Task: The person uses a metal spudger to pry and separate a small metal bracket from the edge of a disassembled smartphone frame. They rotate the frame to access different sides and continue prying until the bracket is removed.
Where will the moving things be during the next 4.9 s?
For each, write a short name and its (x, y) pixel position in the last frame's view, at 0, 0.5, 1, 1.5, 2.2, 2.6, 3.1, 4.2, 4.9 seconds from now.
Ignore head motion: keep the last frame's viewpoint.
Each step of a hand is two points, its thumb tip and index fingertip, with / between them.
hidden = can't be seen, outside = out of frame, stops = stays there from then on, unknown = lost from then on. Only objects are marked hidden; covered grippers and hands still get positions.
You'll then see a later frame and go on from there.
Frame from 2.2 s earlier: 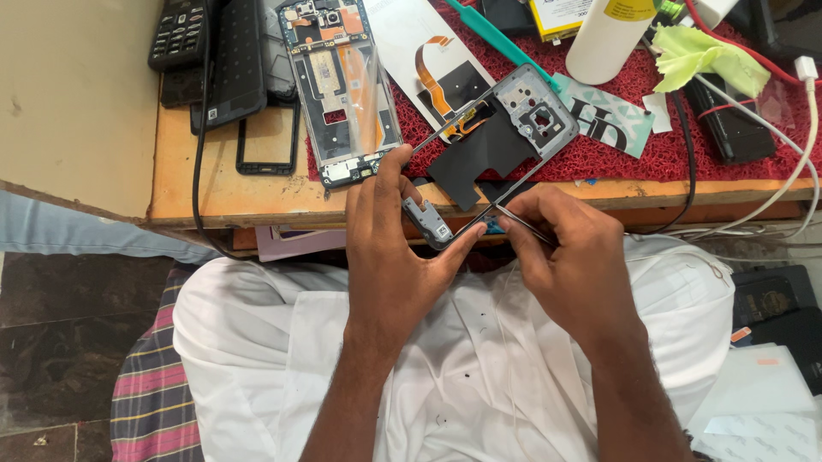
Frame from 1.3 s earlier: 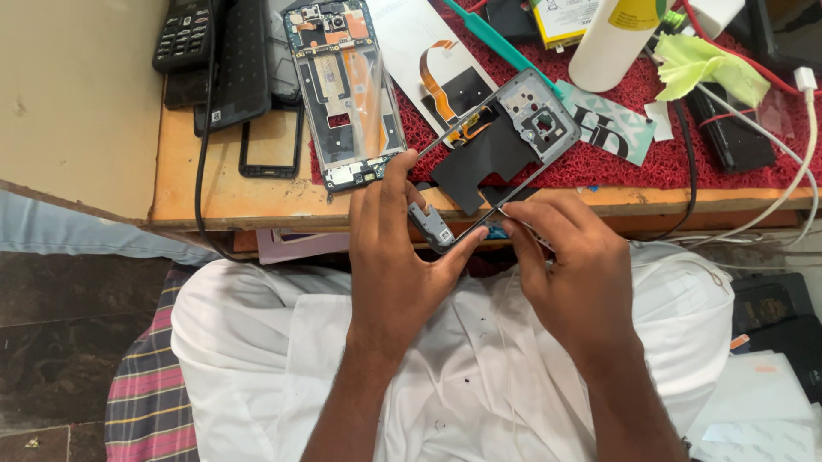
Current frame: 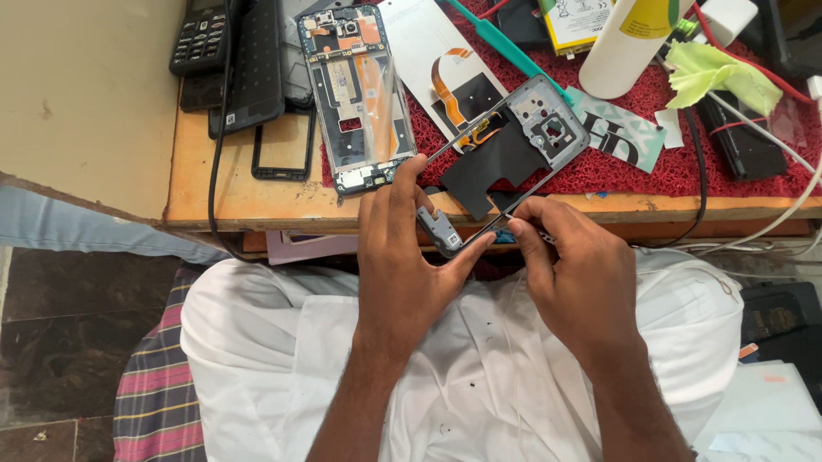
thin metal spudger: (530, 228) (530, 231) (527, 234) (527, 245) (527, 231) stops
right hand: (514, 220)/(521, 213) (515, 223)/(521, 215) (512, 228)/(514, 218) (503, 236)/(510, 214) (521, 234)/(521, 211) (515, 241)/(516, 225) (522, 231)/(522, 216) (515, 230)/(524, 218) (513, 231)/(518, 221)

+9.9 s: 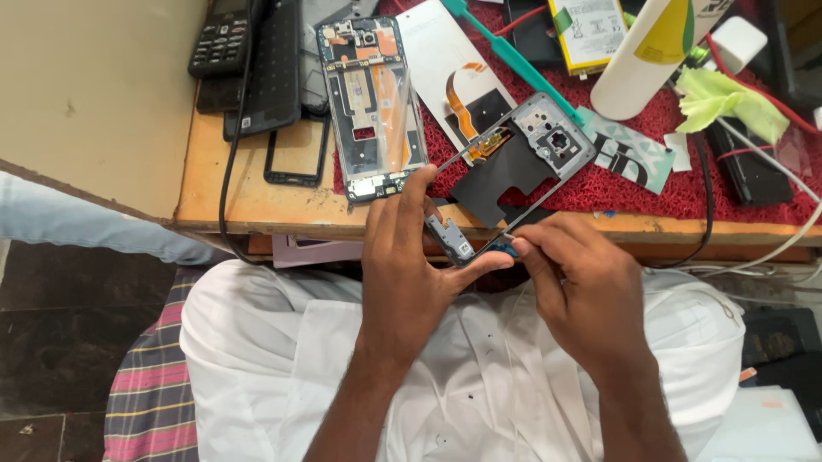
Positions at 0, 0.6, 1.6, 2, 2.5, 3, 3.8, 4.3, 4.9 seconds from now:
left hand: (513, 264)/(427, 165) (514, 263)/(431, 166) (511, 251)/(429, 162) (509, 250)/(431, 163) (513, 250)/(434, 162) (513, 250)/(432, 163) (514, 248)/(431, 162) (510, 246)/(431, 161) (496, 265)/(430, 162)
right hand: (518, 244)/(520, 235) (523, 245)/(522, 233) (516, 257)/(522, 229) (515, 258)/(522, 235) (514, 261)/(521, 246) (521, 254)/(522, 240) (521, 250)/(523, 236) (512, 267)/(525, 248) (517, 269)/(524, 248)

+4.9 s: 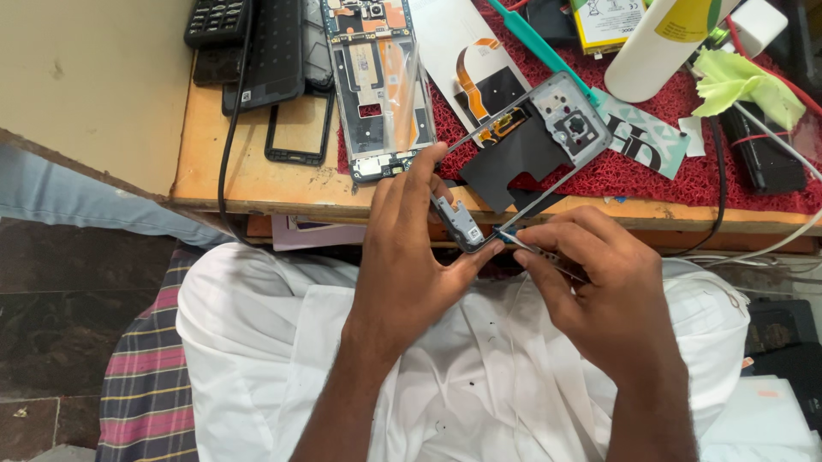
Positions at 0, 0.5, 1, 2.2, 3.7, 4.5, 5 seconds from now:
gray smartphone frame: (519, 162) (516, 155) (516, 152) stops
thin metal spudger: (537, 254) (539, 253) (537, 255) (539, 236) (535, 236) (542, 238) (543, 237)
left hand: (500, 252)/(435, 144) (498, 239)/(434, 139) (501, 235)/(439, 141) (502, 231)/(438, 143) (498, 234)/(438, 143) (505, 228)/(437, 142) (508, 230)/(439, 141)
right hand: (521, 255)/(529, 234) (522, 257)/(537, 233) (517, 256)/(518, 228) (525, 231)/(526, 217) (516, 241)/(517, 221) (522, 241)/(528, 219) (522, 239)/(532, 220)

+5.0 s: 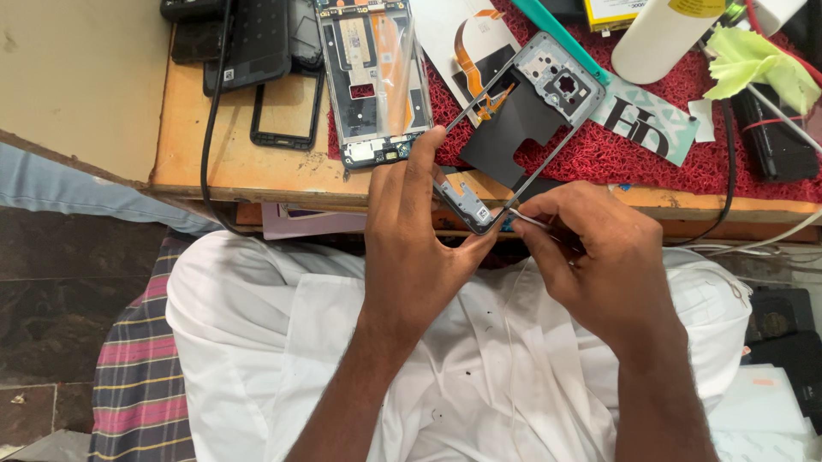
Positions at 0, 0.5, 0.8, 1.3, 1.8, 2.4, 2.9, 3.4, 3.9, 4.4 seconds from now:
thin metal spudger: (542, 226) (542, 227) (540, 231) (541, 232) (539, 228) (543, 238) (544, 233) (538, 232) (538, 231) (545, 245)
right hand: (521, 227)/(531, 207) (518, 220)/(527, 208) (515, 230)/(533, 216) (520, 228)/(528, 214) (526, 228)/(530, 214) (516, 240)/(527, 211) (521, 233)/(531, 219) (528, 228)/(524, 213) (522, 225)/(521, 212) (519, 244)/(536, 216)

